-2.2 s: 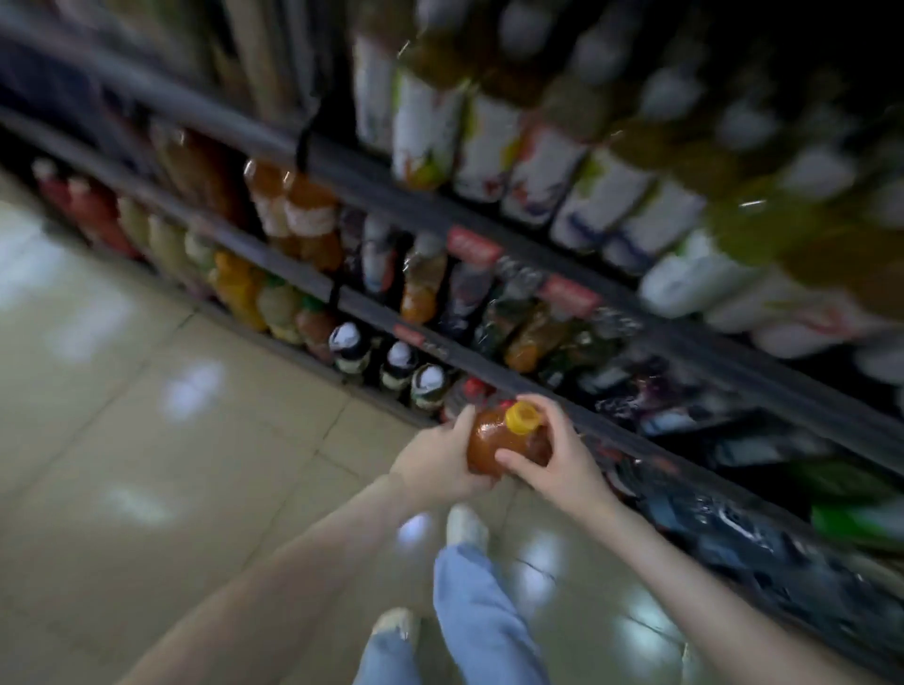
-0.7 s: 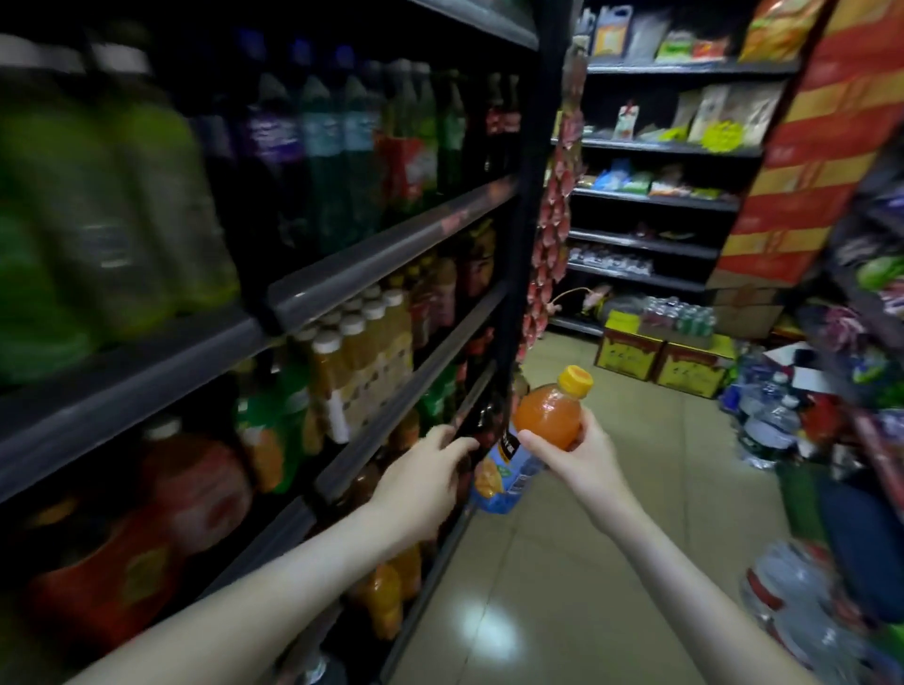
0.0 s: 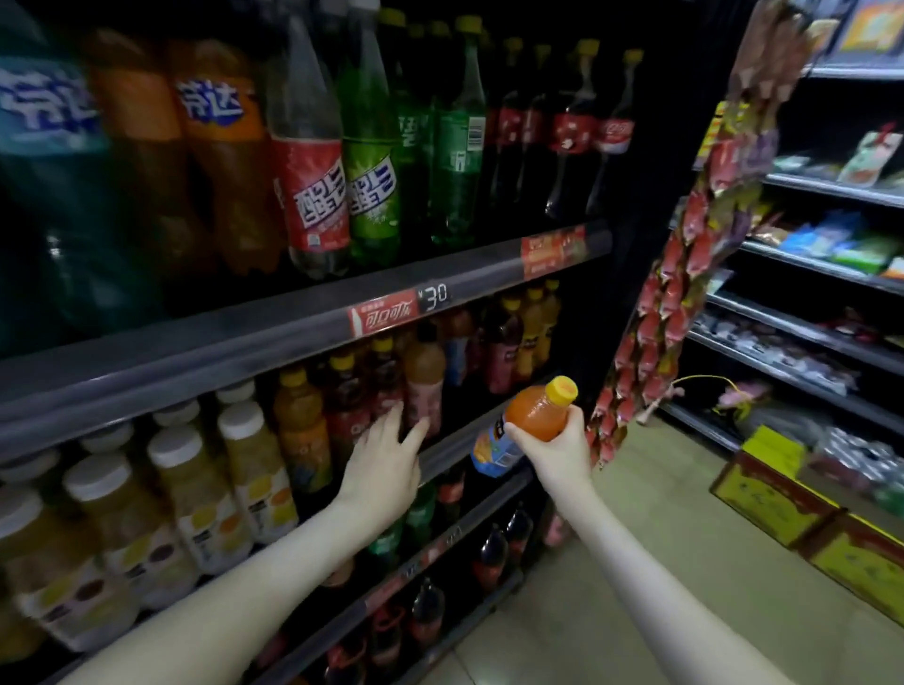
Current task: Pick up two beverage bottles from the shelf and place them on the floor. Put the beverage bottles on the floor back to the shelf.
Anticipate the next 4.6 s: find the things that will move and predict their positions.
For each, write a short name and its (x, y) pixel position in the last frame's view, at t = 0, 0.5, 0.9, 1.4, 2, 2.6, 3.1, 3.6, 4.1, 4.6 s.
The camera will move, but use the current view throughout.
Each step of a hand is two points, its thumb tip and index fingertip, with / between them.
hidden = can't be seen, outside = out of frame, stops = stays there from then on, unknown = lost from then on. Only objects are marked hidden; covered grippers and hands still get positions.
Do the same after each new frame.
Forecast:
orange drink bottle with blue label: (523, 427) (489, 359) (475, 358) (482, 349) (497, 345) hidden hidden hidden hidden hidden
left hand: (418, 451)/(425, 405) (430, 426)/(442, 365) (447, 419)/(442, 375) (448, 432)/(438, 381) (443, 486)/(410, 444) outside outside outside outside outside
right hand: (502, 425)/(541, 404) (471, 367)/(488, 344) (456, 363)/(466, 342) (483, 377)/(466, 327) (460, 474)/(441, 407) outside outside outside outside outside

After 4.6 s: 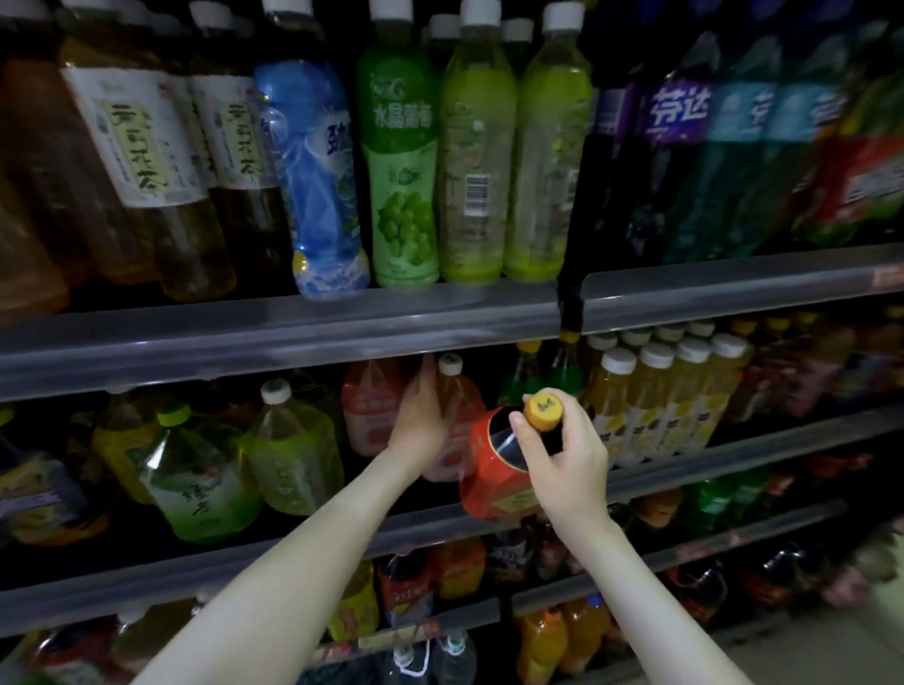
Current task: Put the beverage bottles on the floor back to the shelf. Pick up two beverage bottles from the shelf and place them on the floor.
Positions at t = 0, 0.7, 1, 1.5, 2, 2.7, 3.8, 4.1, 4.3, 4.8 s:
red-label plum drink bottle with yellow cap: (506, 459) (487, 447) (462, 433) (449, 434) (473, 443) stops
pink peach drink bottle: (452, 421) (399, 451) (386, 453) (389, 440) (401, 437) stops
lime-green drink bottle with white cap: (291, 451) (291, 451) (291, 451) (291, 451) (309, 444) (308, 479) (310, 504) (289, 514) (226, 540) (76, 624)
green tea bottle with green cap: (198, 476) (198, 476) (198, 476) (198, 476) (235, 462) (229, 494) (226, 475) (217, 459) stops
left hand: (460, 388)/(434, 352) (383, 415)/(384, 396) (375, 394)/(372, 374) (368, 461)/(389, 389) (214, 480)/(228, 421) (175, 489)/(171, 448) (200, 463)/(203, 396) (209, 575)/(223, 457) (156, 582)/(146, 483) outside
right hand: (513, 415)/(526, 402) (492, 403)/(503, 391) (444, 384)/(456, 372) (429, 433)/(428, 361) (269, 456)/(292, 378) (245, 489)/(266, 463) (240, 447)/(258, 440) (188, 458)/(209, 450) (105, 484)/(122, 475) outside

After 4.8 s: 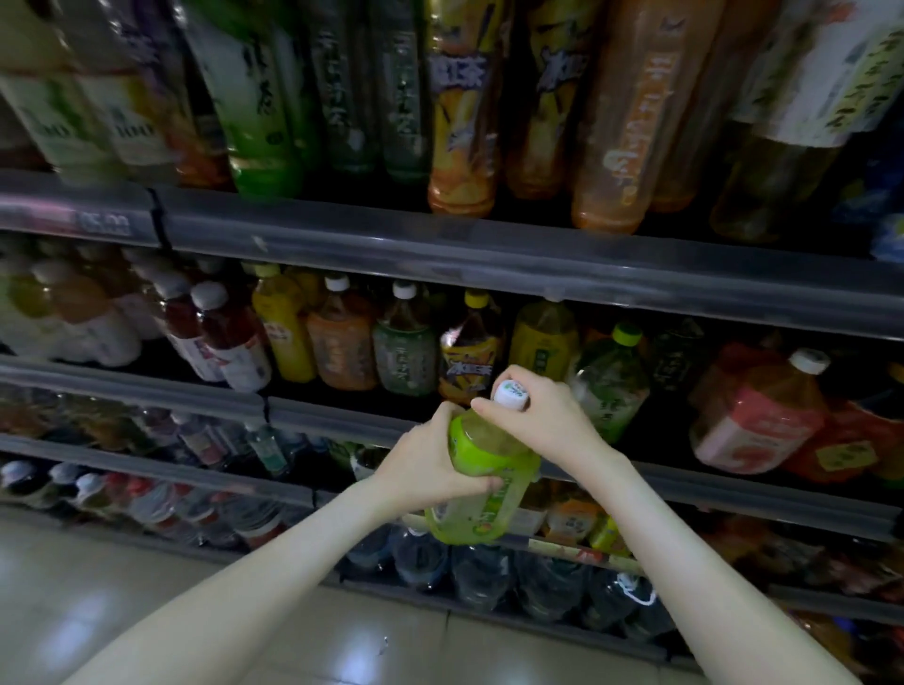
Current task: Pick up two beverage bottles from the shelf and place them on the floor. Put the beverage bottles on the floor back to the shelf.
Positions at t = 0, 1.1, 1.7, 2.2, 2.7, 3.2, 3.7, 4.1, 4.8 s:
lime-green drink bottle with white cap: (483, 470) (380, 404) (376, 398) (397, 403) (417, 393) (420, 399) (541, 440) (626, 452) (633, 443)
orange-label honey jasmine tea bottle: (342, 336) (336, 326) (336, 335) (331, 347) (319, 363) (343, 365) (417, 383) (522, 386) (569, 391)
left hand: (493, 479)/(466, 416) (333, 352)/(335, 300) (337, 316)/(309, 276) (311, 316)/(313, 288) (282, 359)/(283, 331) (329, 371)/(318, 340) (419, 346)/(405, 315) (533, 345)/(515, 319) (592, 356)/(582, 327)
right hand: (467, 400)/(494, 406) (379, 348)/(395, 360) (379, 343)/(394, 354) (405, 349)/(418, 357) (424, 338)/(437, 346) (433, 343)/(448, 354) (562, 382)/(579, 397) (656, 397)/(673, 406) (655, 389)/(671, 395)

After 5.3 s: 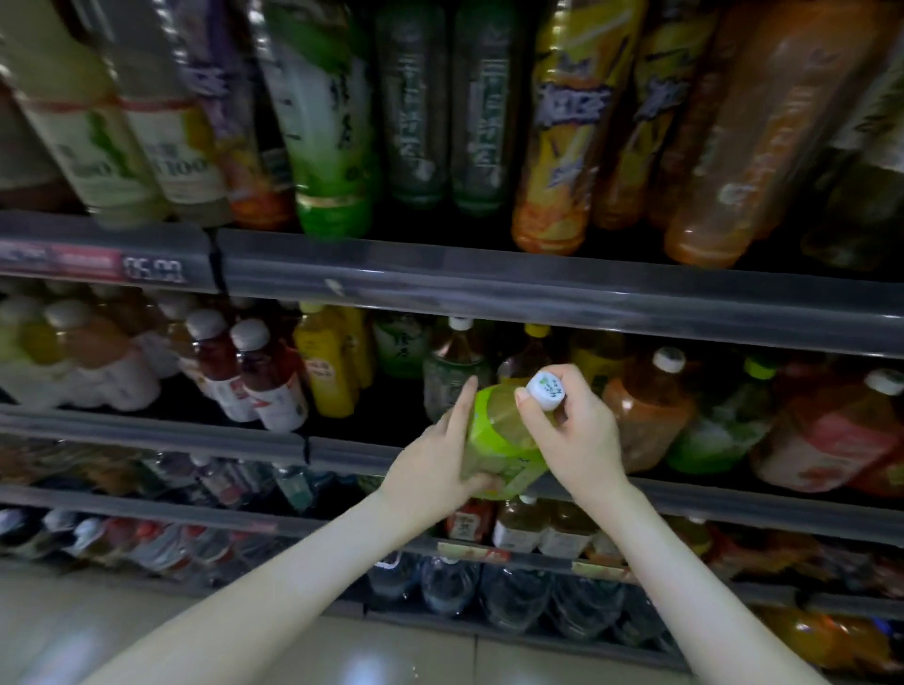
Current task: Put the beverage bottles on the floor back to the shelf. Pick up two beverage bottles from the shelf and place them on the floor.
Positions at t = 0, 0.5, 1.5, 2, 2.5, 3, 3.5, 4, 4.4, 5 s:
lime-green drink bottle with white cap: (508, 435) (470, 428) (426, 387) (431, 375) (447, 365) stops
green tea bottle with green cap: (723, 419) (723, 419) (723, 419) (723, 419) (678, 431) (710, 423) (720, 409) (718, 449) (494, 450) (369, 382)
dark-green-label jasmine tea bottle: (456, 370) (444, 373) (320, 408) (357, 411) (507, 434) (620, 447) (641, 443) (528, 441) (361, 449) (240, 439)
left hand: (505, 480)/(481, 371) (437, 367)/(425, 311) (300, 348)/(295, 330) (343, 350)/(339, 333) (508, 374)/(492, 352) (630, 388)/(598, 364) (657, 378)/(609, 359) (532, 375)/(504, 356) (348, 382)/(347, 368) (209, 373)/(216, 358)
right hand: (519, 393)/(535, 391) (500, 384)/(515, 385) (431, 339)/(448, 334) (425, 333)/(453, 320) (691, 371)/(716, 354) (758, 374)/(777, 369) (751, 359)/(761, 355) (727, 387)/(762, 388) (509, 390)/(539, 394) (358, 329)/(392, 312)

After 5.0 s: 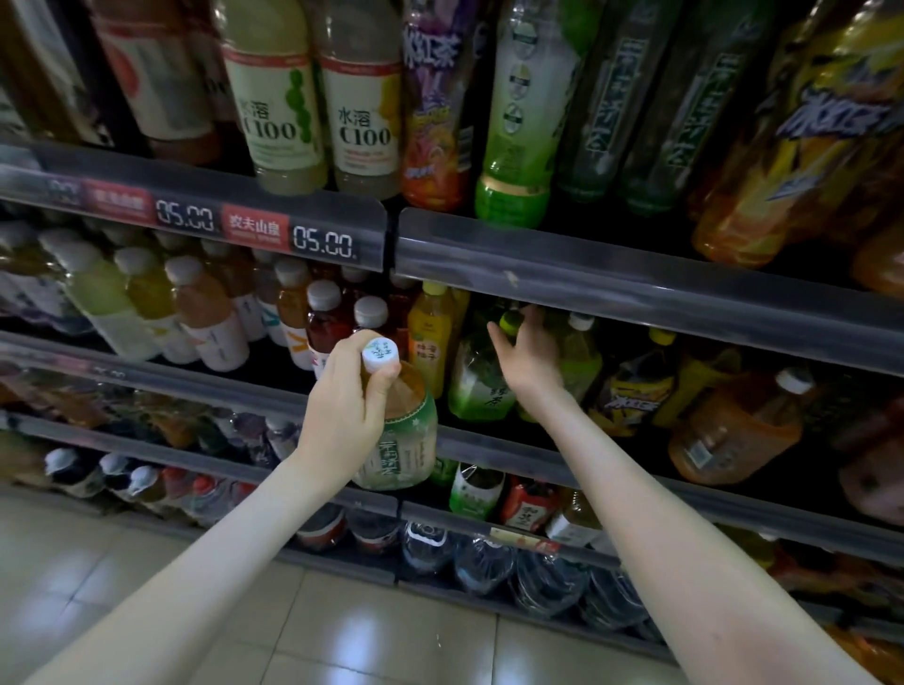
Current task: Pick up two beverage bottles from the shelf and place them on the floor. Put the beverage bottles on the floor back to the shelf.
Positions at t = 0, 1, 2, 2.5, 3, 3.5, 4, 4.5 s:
lime-green drink bottle with white cap: (575, 362) (540, 373) (527, 361) stops
green tea bottle with green cap: (484, 371) (476, 355) stops
orange-label honey jasmine tea bottle: (734, 431) (734, 431) (795, 449) (818, 439) (841, 459) (845, 462) outside outside
dark-green-label jasmine tea bottle: (397, 422) (452, 418) (716, 452) (742, 449) (751, 452) (726, 446) (846, 461) (857, 442)
left hand: (387, 356)/(378, 339) (452, 359)/(440, 344) (752, 396)/(720, 368) (787, 398)/(749, 387) (799, 397)/(765, 380) (757, 393)/(743, 376) (888, 412)/(867, 386) outside/(882, 377)
right hand: (491, 320)/(520, 305) (521, 373)/(523, 319) (853, 390)/(861, 397) (855, 384)/(857, 395) outside outside outside outside

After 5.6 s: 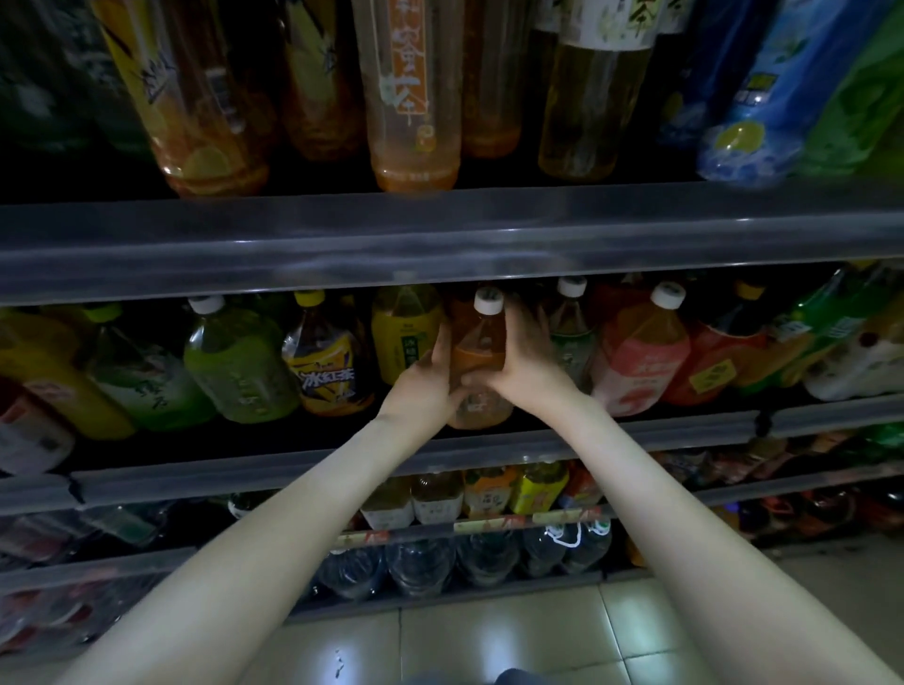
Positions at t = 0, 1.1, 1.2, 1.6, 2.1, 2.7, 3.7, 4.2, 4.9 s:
left hand: (477, 379)/(442, 314) (443, 448)/(442, 419) (426, 490)/(430, 466) (357, 550)/(350, 509) (348, 508)/(333, 476) (350, 529)/(322, 511) (473, 533)/(465, 493) (541, 504)/(543, 462) (513, 551)/(507, 527)
right hand: (458, 370)/(495, 292) (529, 431)/(533, 373) (517, 463)/(516, 412) (457, 528)/(446, 487) (374, 514)/(403, 467) (364, 510)/(400, 469) (482, 531)/(498, 481) (583, 503)/(580, 459) (531, 543)/(530, 520)

